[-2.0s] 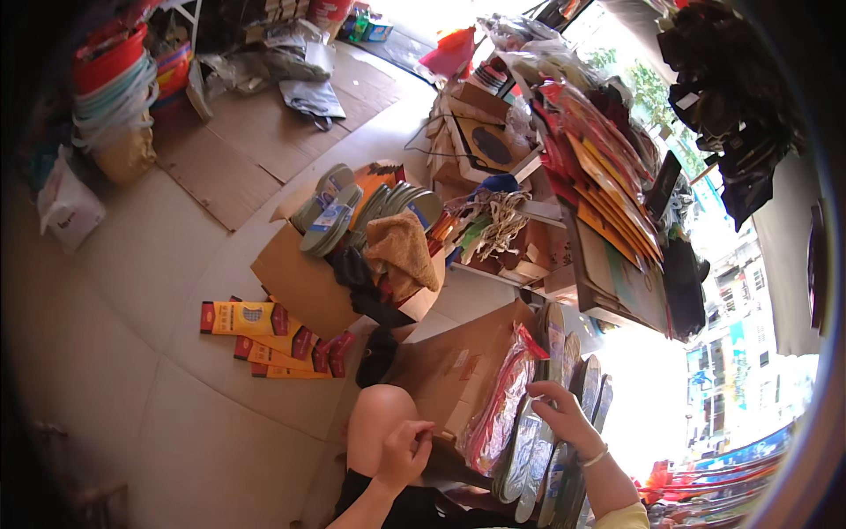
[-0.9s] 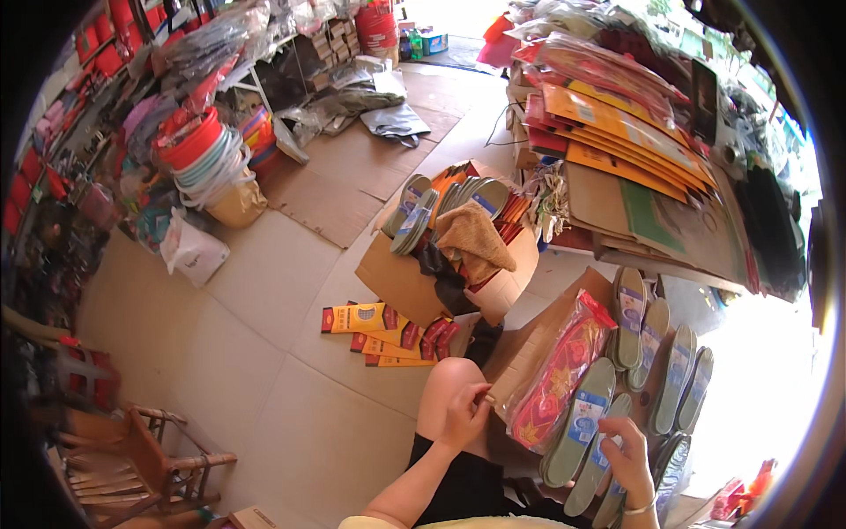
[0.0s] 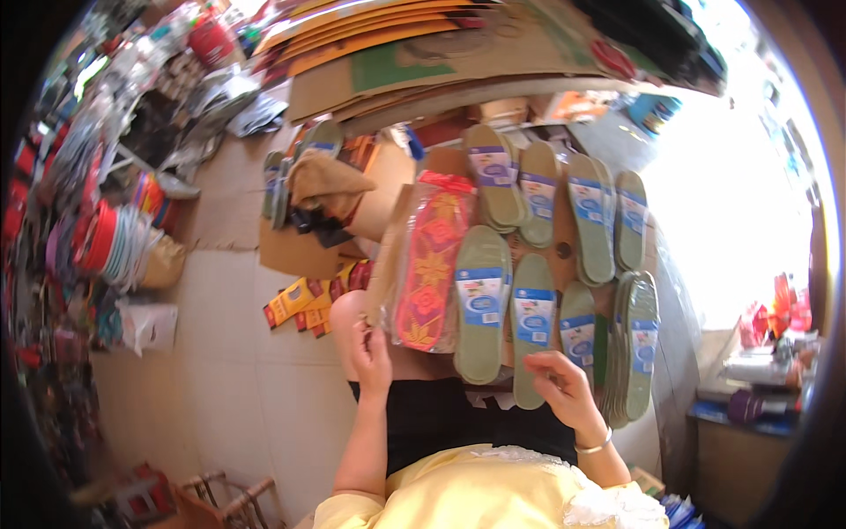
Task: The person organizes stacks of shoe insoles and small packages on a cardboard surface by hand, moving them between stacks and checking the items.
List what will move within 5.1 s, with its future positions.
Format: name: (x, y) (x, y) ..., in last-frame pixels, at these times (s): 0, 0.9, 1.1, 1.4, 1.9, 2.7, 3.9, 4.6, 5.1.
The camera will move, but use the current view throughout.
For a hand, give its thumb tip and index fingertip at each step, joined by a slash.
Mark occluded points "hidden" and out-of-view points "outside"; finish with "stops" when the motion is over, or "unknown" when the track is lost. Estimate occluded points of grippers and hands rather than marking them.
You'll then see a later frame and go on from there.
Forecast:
stack of green insoles with purple-blue labels: (493, 176) (493, 176) (493, 176) (493, 176) (493, 176) (494, 165) (478, 160) (484, 268) (474, 278)
pair of green insoles with blue label: (578, 331) (578, 331) (578, 331) (578, 335) (576, 334) (574, 333) (577, 338) (572, 273) (563, 263)
stack of green insoles with blue labels: (481, 304) (481, 304) (490, 303) (482, 308) (473, 313) (493, 319) stops
left hand: (377, 328)/(378, 321) (452, 365)/(441, 343) (449, 363)/(440, 341) (440, 369)/(433, 346) (444, 374)/(436, 349) (517, 193)/(475, 148) (489, 169)/(469, 139) (487, 307)/(503, 251) (478, 312)/(486, 262)
right hand: (536, 385)/(532, 363) (479, 426)/(480, 388) (526, 412)/(532, 391) (543, 393)/(554, 368) (548, 406)/(561, 376) (551, 401)/(563, 375) (577, 400)/(585, 365) (583, 324)/(597, 286) (553, 316)/(571, 286)

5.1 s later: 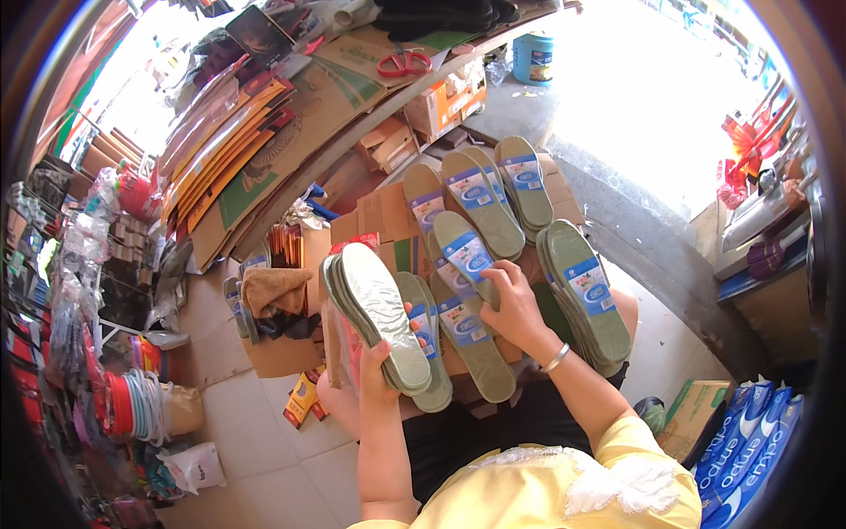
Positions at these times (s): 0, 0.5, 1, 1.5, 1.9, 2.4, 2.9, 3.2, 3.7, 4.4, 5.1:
stack of green insoles with purple-blue labels: (378, 317) (388, 319) (384, 326) (379, 327) (394, 323) (405, 324) (404, 333) (409, 330) (424, 320) (439, 322) (399, 328)
pair of green insoles with blue label: (467, 261) (444, 273) (397, 301) (420, 316) (427, 289) (431, 305) (423, 309) (439, 306) hidden hidden hidden
left hand: (387, 344)/(388, 300) (411, 339)/(396, 304) (414, 342)/(403, 312) (413, 345)/(407, 314) (427, 345)/(404, 318) (424, 359)/(441, 330) (424, 352)/(417, 316) (433, 351)/(427, 321) (432, 349)/(423, 321) (450, 352)/(408, 312) (419, 366)/(414, 326)
right hand: (487, 308)/(486, 275) (465, 320)/(465, 280) (440, 354)/(436, 312) (446, 356)/(448, 308) (455, 349)/(453, 296) (455, 368)/(450, 299) (442, 379)/(452, 303) (447, 371)/(460, 297) (454, 360)/(460, 294) (449, 375)/(459, 305) (436, 389)/(429, 342)

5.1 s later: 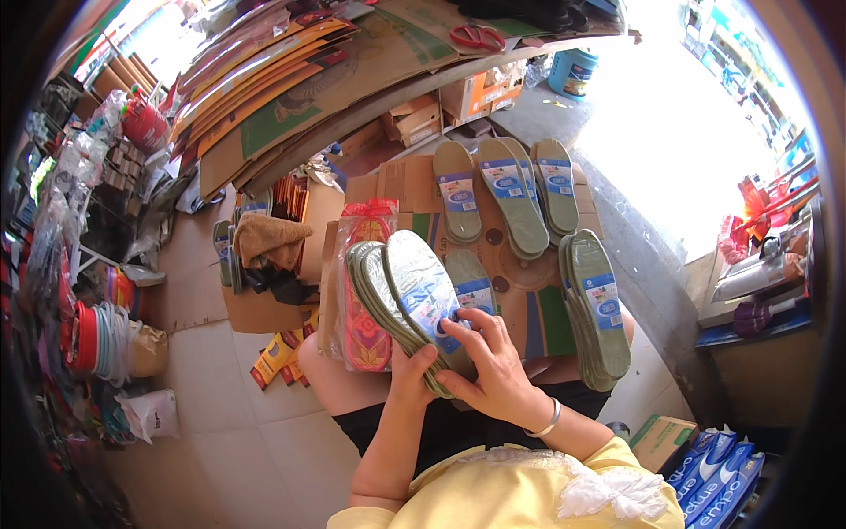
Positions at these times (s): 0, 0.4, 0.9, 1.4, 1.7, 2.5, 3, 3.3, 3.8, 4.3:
stack of green insoles with purple-blue labels: (412, 304) (409, 309) (402, 316) (393, 312) (392, 309) (405, 301) (414, 308) (407, 323) (385, 328) (379, 316)
left hand: (429, 348)/(424, 305) (409, 351)/(430, 300) (409, 331)/(397, 307) (419, 340)/(400, 315) (408, 343)/(402, 316) (441, 340)/(418, 303) (428, 336)/(416, 311) (422, 362)/(410, 330) (393, 364)/(398, 329) (376, 335)/(401, 300)
right hand: (442, 375)/(447, 325) (441, 390)/(443, 332) (439, 378)/(447, 314) (434, 382)/(444, 314) (432, 384)/(440, 322) (509, 331)/(483, 302) (464, 209)/(451, 178) (391, 60)/(386, 54) (404, 58)/(406, 65) (456, 294)/(456, 315)

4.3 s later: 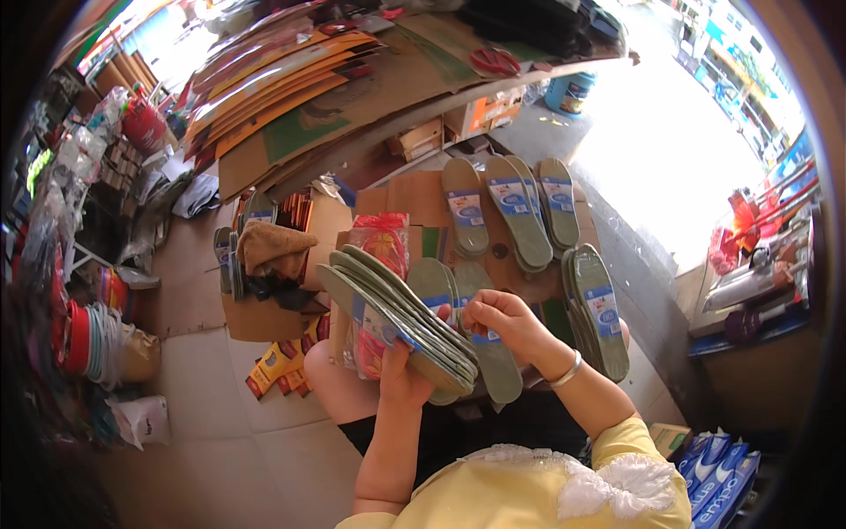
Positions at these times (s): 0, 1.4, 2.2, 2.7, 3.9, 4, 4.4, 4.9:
stack of green insoles with purple-blue labels: (397, 324) (381, 337) (383, 329) (384, 328) (366, 319) (359, 326) (359, 331) (416, 305)
thin rubber band: (460, 317) (455, 340) (424, 324) (432, 338) (473, 254) (466, 260) hidden hidden
left hand: (395, 342)/(416, 309) (421, 326)/(390, 310) (408, 338)/(399, 315) (395, 333)/(389, 315) (401, 301)/(358, 285) (403, 303)/(355, 287) (400, 332)/(359, 288) (302, 371)/(289, 316)
right hand: (470, 303)/(470, 324) (460, 393)/(438, 363) (450, 348)/(445, 342) (453, 378)/(450, 363) (463, 277)/(491, 192) (451, 291)/(483, 211) (439, 303)/(431, 243) (459, 313)/(451, 256)

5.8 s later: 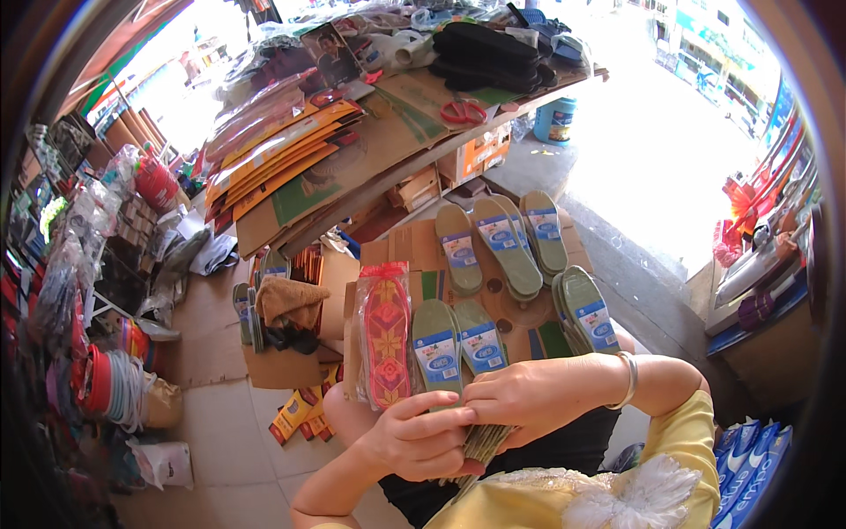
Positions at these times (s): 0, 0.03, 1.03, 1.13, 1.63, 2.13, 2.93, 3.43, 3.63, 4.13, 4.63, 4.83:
stack of green insoles with purple-blue labels: (478, 447) (479, 448) (463, 372) (464, 376) (484, 441) (497, 448) (494, 439) (496, 425) (487, 390) (396, 331) (275, 204) (283, 201)
left hand: (479, 463)/(446, 449) (480, 468)/(448, 453) (466, 407)/(426, 363) (461, 404)/(423, 365) (480, 445)/(455, 418) (483, 466)/(467, 447) (487, 465)/(472, 454) (505, 482)/(465, 437) (515, 457)/(463, 416) (346, 400)/(305, 370) (220, 230)/(216, 227) (216, 233)/(205, 236)
right hand: (502, 443)/(469, 419) (505, 446)/(470, 425) (461, 348)/(467, 287) (465, 375)/(471, 316) (488, 436)/(501, 418) (510, 461)/(528, 449) (510, 464)/(527, 451) (508, 436)/(497, 412) (509, 397)/(496, 373) (492, 390)/(486, 357) (501, 398)/(497, 380) (511, 392)/(507, 374)

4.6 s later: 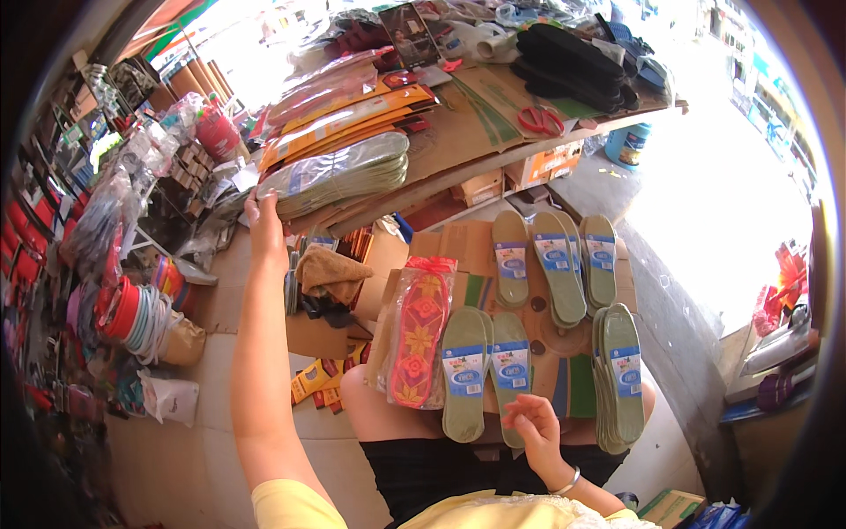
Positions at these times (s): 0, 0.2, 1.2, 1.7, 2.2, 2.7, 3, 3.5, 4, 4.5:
stack of green insoles with blue labels: (465, 373) (465, 373) (468, 371) (472, 372) (490, 358) (507, 393) (489, 379) (462, 366) (454, 365) (441, 362)
pair of green insoles with blue label: (512, 370) (512, 370) (515, 368) (554, 367) stops
thin stack of green insoles with purple label: (510, 258) (510, 258) (510, 258) (510, 258) (510, 258) (510, 258) (510, 258) (510, 258) (514, 250) (502, 279)
left hand: (274, 193)/(271, 188) (269, 195)/(258, 195) (452, 425)/(455, 415) (450, 429)/(449, 413) (461, 424)/(431, 384) (488, 399)/(472, 363) (485, 399)/(469, 366) (454, 378)/(456, 364) (452, 379)/(455, 365) (432, 374)/(449, 363)
right hand: (516, 419)/(518, 399) (527, 415)/(529, 396) (506, 441)/(514, 408) (545, 435)/(558, 404) (482, 406)/(494, 362) (479, 401)/(492, 371) (474, 403)/(487, 376) (494, 351)/(520, 307) (504, 293)/(521, 252) (518, 298)/(510, 281)

